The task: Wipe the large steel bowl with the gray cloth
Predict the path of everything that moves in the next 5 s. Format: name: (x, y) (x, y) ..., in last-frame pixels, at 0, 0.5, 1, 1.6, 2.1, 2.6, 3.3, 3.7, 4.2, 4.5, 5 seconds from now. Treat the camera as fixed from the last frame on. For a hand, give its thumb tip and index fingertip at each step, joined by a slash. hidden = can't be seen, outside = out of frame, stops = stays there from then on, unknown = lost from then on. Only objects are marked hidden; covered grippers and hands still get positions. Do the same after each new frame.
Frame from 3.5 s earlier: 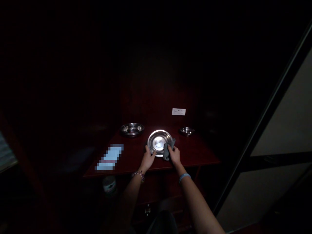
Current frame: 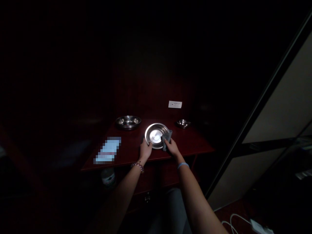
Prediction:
gray cloth: hidden (167, 138) (169, 138) (170, 138) (168, 137) (169, 135) (162, 132) (160, 135) (158, 140) (156, 142) (165, 135)
left hand: (151, 142)/(149, 137) (152, 144)/(144, 133) (154, 144)/(145, 134) (154, 144)/(147, 134) (153, 142)/(149, 135) unknown

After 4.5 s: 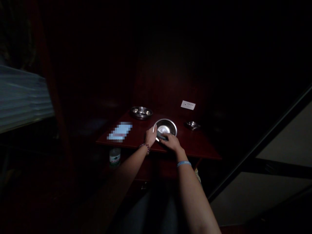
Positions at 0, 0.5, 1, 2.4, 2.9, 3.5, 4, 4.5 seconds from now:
gray cloth: (162, 136) (173, 131) (174, 132) (175, 131) (174, 131) (177, 132) stops
right hand: (160, 140)/(160, 136) (175, 131)/(176, 131) (176, 134)/(175, 134) (172, 134)/(181, 128) (177, 130)/(182, 126) (174, 134)/(181, 130) (173, 133)/(179, 132) (175, 133)/(177, 133)

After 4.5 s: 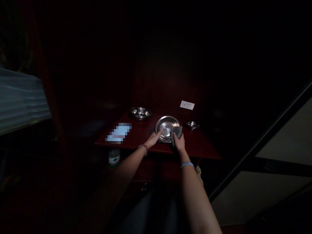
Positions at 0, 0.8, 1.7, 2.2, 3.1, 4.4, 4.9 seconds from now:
gray cloth: (176, 133) (175, 137) (181, 130) (179, 132) (176, 134) (177, 142) (176, 142)
left hand: (162, 130)/(163, 128) (162, 135)/(164, 132) (165, 135)/(165, 129) (168, 140)/(166, 134) (165, 136)/(165, 131) (164, 137)/(165, 137) (165, 135)/(165, 132)
right hand: (174, 134)/(176, 133) (172, 135)/(173, 137) (179, 132)/(183, 133) (178, 131)/(181, 132) (174, 133)/(178, 133) (176, 139)/(175, 142) (175, 140)/(174, 141)

